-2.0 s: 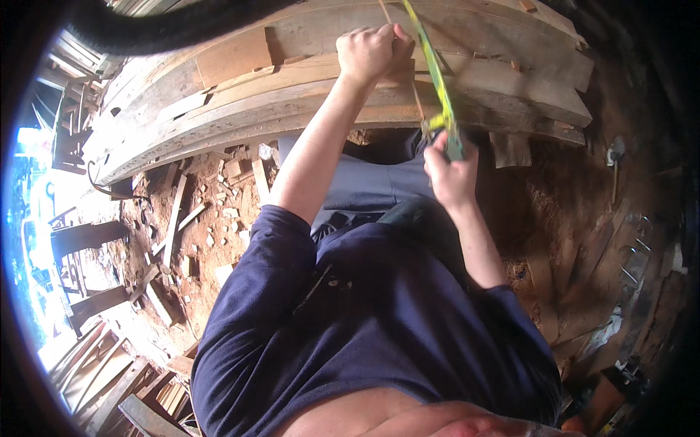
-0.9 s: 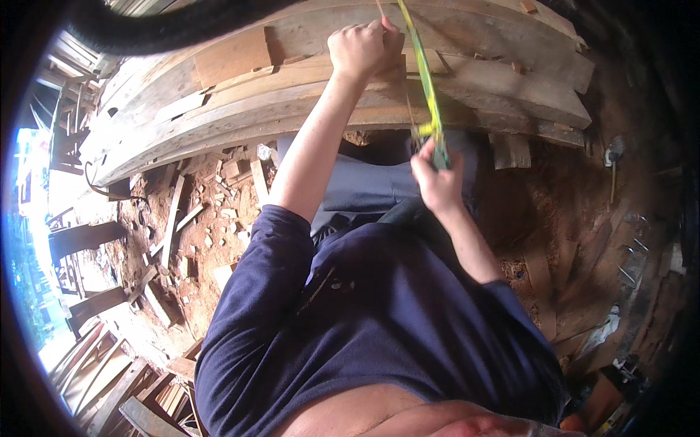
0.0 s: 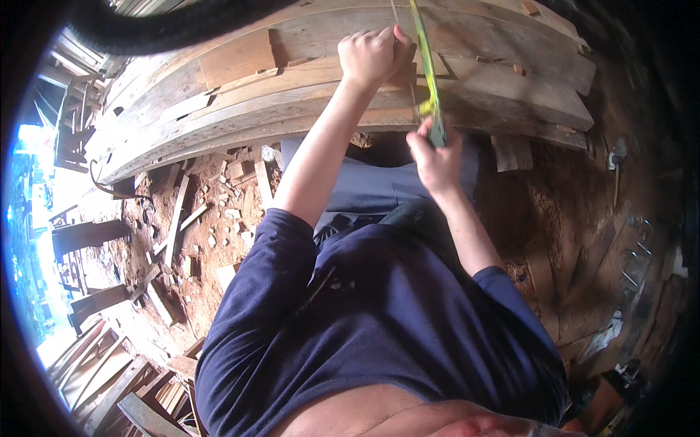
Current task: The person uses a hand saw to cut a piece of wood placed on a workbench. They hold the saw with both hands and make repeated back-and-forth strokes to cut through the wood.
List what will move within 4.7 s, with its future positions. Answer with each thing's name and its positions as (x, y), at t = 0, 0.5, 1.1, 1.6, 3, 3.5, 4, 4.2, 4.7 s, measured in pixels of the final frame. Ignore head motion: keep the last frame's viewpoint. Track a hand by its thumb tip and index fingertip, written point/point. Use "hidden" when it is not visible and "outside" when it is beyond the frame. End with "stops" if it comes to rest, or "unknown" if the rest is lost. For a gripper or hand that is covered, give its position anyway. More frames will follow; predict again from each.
yellow-green hacksaw: (430, 76) (422, 85) (442, 93) (432, 65) (427, 72) (427, 66) (425, 72) (434, 81) (438, 88)
right hand: (412, 140)/(421, 144) (409, 144)/(421, 152) (429, 162)/(439, 171) (419, 123)/(427, 130) (413, 131)/(421, 137) (412, 120)/(422, 127) (411, 129)/(419, 135) (421, 143)/(430, 148) (421, 147)/(429, 152)

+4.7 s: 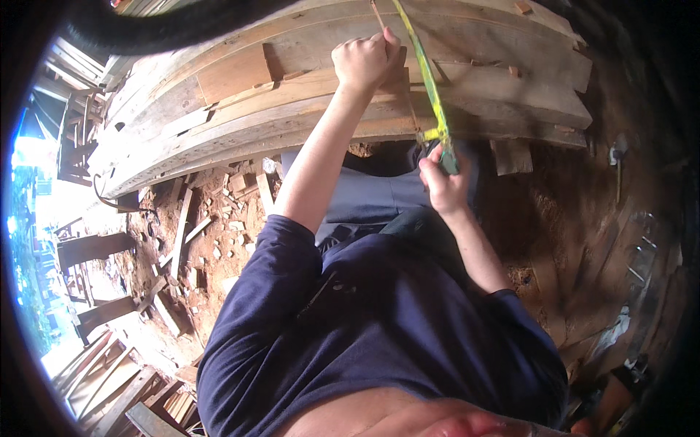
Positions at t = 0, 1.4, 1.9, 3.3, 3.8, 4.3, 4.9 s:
left hand: (388, 33)/(379, 52) (386, 33)/(377, 53) (382, 16)/(366, 33) (385, 31)/(374, 42) (385, 32)/(372, 50) stops
right hand: (418, 157)/(426, 161) (418, 159)/(427, 165) (418, 147)/(427, 156) (421, 149)/(429, 158) (419, 150)/(426, 160) (417, 153)/(425, 161) (411, 130)/(419, 138)

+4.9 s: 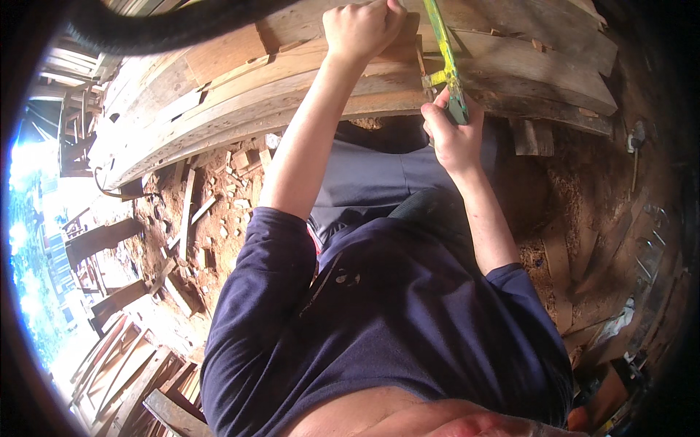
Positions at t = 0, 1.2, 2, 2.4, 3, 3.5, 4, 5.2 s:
yellow-green hacksaw: (447, 57) (438, 51) (468, 45) (447, 36) (439, 49) (441, 47) (444, 62) (451, 64)
left hand: (394, 1)/(379, 21) (393, 0)/(382, 19) outside/(378, 20) outside/(378, 20) outside/(379, 14) outside/(386, 18) outside/(386, 16) (258, 75)/(244, 70)
right hand: (424, 106)/(434, 115) (417, 99)/(426, 107) (439, 95)/(448, 106) (422, 84)/(434, 89) (421, 94)/(430, 102) (422, 93)/(429, 103) (425, 116)/(434, 124) (432, 119)/(438, 130)

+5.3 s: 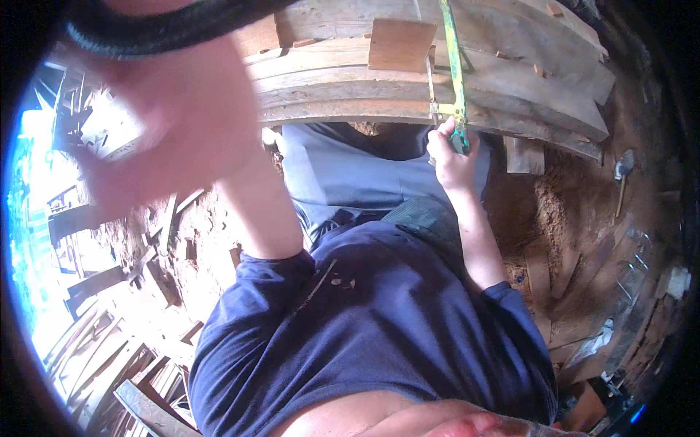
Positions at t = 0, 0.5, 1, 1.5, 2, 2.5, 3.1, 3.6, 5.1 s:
yellow-green hacksaw: (457, 81) (458, 87) (457, 73) (473, 47) (485, 48) (470, 50) (452, 53) (450, 60) (459, 48)
left hand: (321, 28)/(307, 27) (422, 12)/(410, 24) stops
right hand: (431, 132)/(437, 140) (431, 135)/(437, 145) (432, 119)/(440, 126) (441, 77)/(449, 84) (446, 77)/(455, 84) (436, 80)/(445, 87) (422, 88)/(432, 96) (423, 102)/(432, 110) (430, 88)/(438, 94)

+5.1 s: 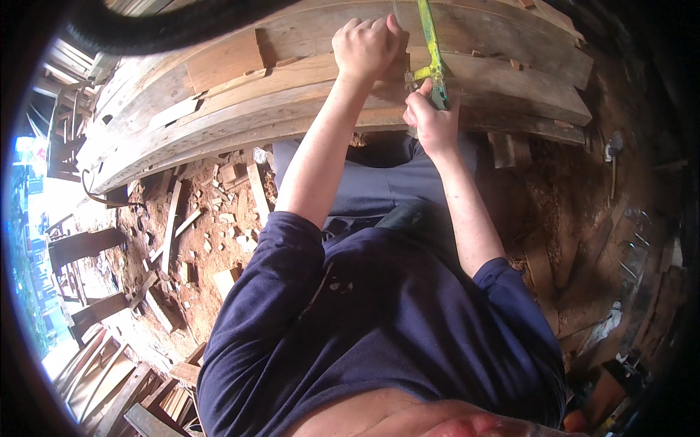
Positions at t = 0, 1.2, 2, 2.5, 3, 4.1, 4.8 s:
yellow-green hacksaw: (433, 52) (428, 65) (431, 63) (438, 69) (433, 70) (436, 56) (432, 69)
left hand: (392, 20)/(382, 37) (393, 23)/(383, 38) (392, 20)/(383, 33) (393, 22)/(383, 37) (390, 18)/(379, 33) (390, 21)/(379, 38) (403, 157)/(386, 169)
right hand: (409, 94)/(417, 99) (408, 107)/(414, 116) (407, 110)/(411, 118) (421, 121)/(431, 125) (412, 117)/(422, 122) (413, 98)/(423, 103) (411, 110)/(421, 117)

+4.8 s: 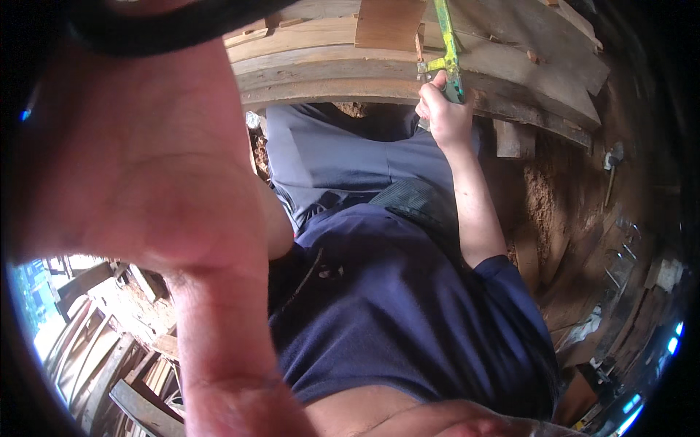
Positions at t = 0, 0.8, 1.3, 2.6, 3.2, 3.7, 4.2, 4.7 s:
yellow-green hacksaw: (450, 46) (445, 47) (442, 59) (436, 75) (441, 75) (441, 75) (442, 73) (448, 33)
left hand: (416, 132)/(394, 143) outside outside/(385, 5) outside/(373, 8) outside/(377, 3) stops
right hand: (422, 85)/(431, 93) (419, 92)/(424, 99) (415, 99)/(425, 109) (418, 125)/(424, 134) (420, 129)/(427, 140) (421, 130)/(428, 141) (420, 130)/(427, 137) (421, 73)/(431, 81)

